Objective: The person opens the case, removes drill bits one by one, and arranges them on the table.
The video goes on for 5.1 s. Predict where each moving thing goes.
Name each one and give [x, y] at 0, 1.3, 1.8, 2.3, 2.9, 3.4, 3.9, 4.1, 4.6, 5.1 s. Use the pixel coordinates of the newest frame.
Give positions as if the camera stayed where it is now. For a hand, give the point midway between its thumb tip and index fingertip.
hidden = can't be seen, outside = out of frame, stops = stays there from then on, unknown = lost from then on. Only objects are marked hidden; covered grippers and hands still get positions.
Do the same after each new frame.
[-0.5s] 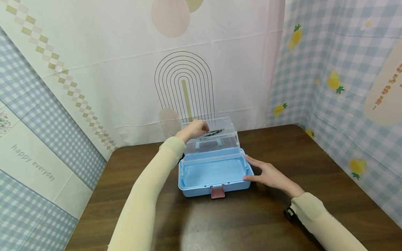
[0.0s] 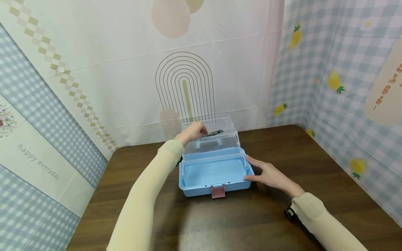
thin gold drill bit: [215, 133] [212, 125] [201, 122] [174, 120] [151, 120] [144, 125] [151, 138] [153, 143] [158, 152] [160, 158]
left hand: [207, 134] [205, 126] [193, 124] [168, 122] [144, 124] [137, 129] [144, 141] [147, 145] [151, 155] [153, 160]

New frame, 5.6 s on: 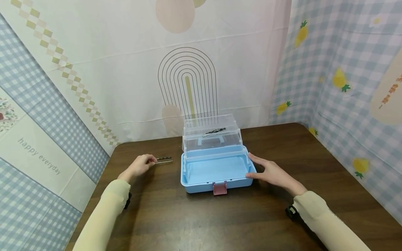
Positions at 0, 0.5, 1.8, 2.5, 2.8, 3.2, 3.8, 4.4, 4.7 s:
left hand: [157, 162] [157, 164] [157, 165] [157, 166] [157, 165] [153, 154] [163, 137] [182, 125] [191, 124]

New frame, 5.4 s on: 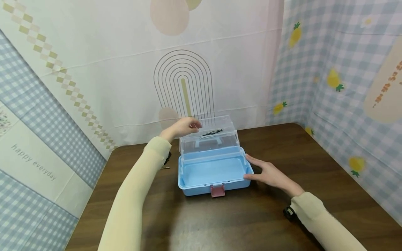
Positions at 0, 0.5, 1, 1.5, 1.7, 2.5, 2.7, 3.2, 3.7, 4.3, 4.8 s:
thick black drill bit: hidden [213, 132] [212, 132] [211, 132] [211, 132] [203, 133] [202, 133] [202, 130] [197, 124] [179, 118] [158, 119]
left hand: [202, 129] [205, 133] [205, 134] [204, 134] [204, 134] [196, 135] [195, 134] [194, 129] [189, 124] [170, 120] [150, 120]

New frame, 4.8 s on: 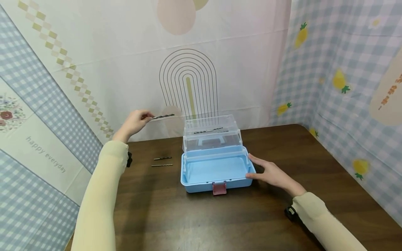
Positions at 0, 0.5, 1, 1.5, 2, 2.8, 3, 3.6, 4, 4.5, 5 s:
thick black drill bit: [163, 116] [157, 119] [157, 123] [159, 130] [164, 135] [167, 145] [165, 147] stops
left hand: [155, 118] [149, 120] [149, 125] [153, 132] [158, 138] [162, 147] [160, 149] [158, 153] stops

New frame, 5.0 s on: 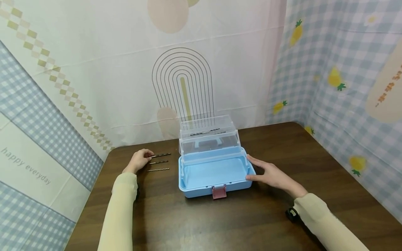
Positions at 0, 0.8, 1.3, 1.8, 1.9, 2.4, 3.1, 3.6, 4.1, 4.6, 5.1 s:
thin gold drill bit: [217, 132] [217, 132] [217, 132] [217, 132] [217, 132] [217, 132] [217, 132] [217, 133] [217, 133] [215, 128] [212, 113]
left hand: [154, 156] [161, 143] [175, 128] [188, 121] [192, 121] [209, 127] [208, 133] [209, 134] [209, 132] [206, 126] [202, 113]

